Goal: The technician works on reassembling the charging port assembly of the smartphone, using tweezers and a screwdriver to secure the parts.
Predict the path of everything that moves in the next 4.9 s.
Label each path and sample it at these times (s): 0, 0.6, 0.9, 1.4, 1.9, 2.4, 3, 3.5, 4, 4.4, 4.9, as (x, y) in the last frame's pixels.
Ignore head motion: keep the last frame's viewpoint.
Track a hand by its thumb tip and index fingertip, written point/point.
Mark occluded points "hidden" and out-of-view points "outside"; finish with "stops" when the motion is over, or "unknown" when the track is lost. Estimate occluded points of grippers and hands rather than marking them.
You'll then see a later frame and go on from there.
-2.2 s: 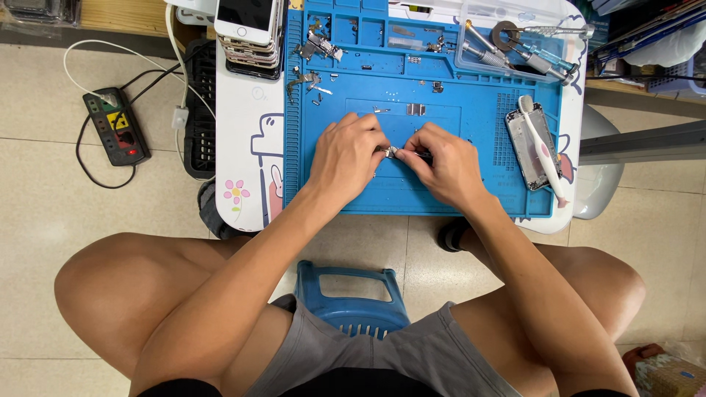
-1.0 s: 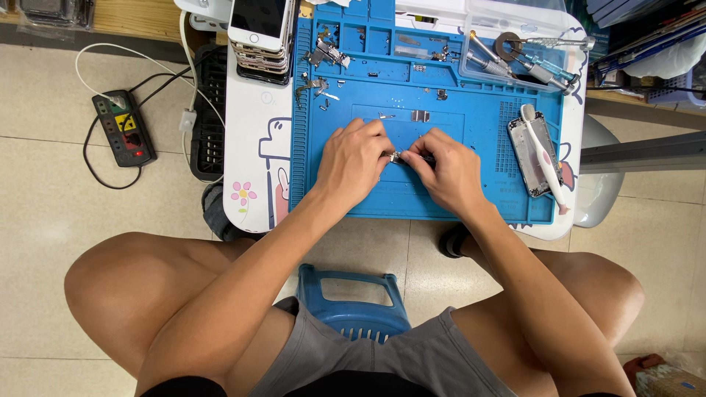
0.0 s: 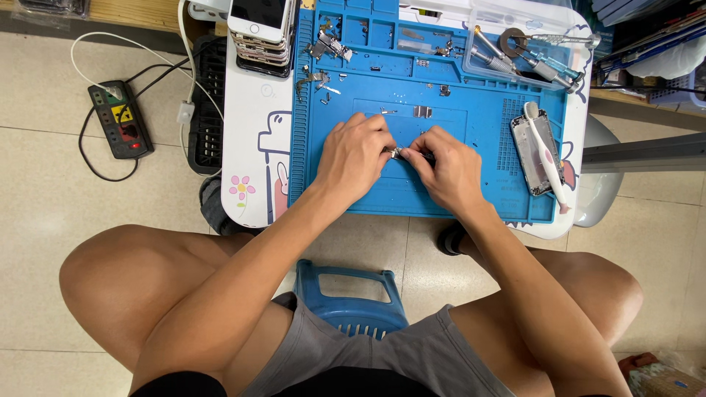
left hand: (396, 150)/(388, 151) (396, 150)/(387, 151) (396, 150)/(387, 152) (395, 151)/(388, 151) (396, 150)/(388, 150) (397, 149)/(388, 150) (396, 150)/(388, 150) (394, 150)/(389, 150) (395, 150)/(388, 150) (396, 149)/(388, 149) (412, 159)/(411, 146)
right hand: (406, 149)/(415, 155) (406, 147)/(415, 156) (408, 147)/(417, 156) (408, 145)/(416, 156) (408, 146)/(417, 155) (408, 146)/(417, 155) (408, 145)/(418, 154) (407, 147)/(417, 154) (408, 145)/(416, 154) (407, 143)/(417, 152) (422, 141)/(425, 152)

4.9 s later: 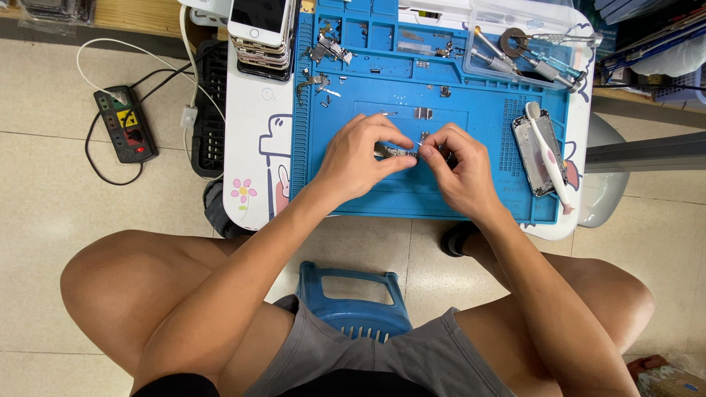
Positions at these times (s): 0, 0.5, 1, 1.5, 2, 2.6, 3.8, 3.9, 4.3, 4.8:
thin metal blade tool: (424, 146) (453, 132) (489, 98) (528, 69) (528, 68) (509, 86) (419, 148) (418, 150) (410, 157) (410, 157)
left hand: (412, 162)/(410, 148) (396, 135)/(403, 133) (392, 73)/(393, 77) (357, 21)/(346, 15) (318, 19)/(328, 19) (363, 50)/(335, 73) (390, 162)/(389, 153) stops
right hand: (422, 143)/(425, 155) (461, 129)/(456, 142) (494, 97)/(490, 108) (531, 70)/(525, 82) (532, 72)/(524, 82) (515, 85)/(513, 88) (419, 148)/(419, 151) (418, 151)/(418, 154) (412, 157)/(411, 159) (412, 159)/(415, 162)

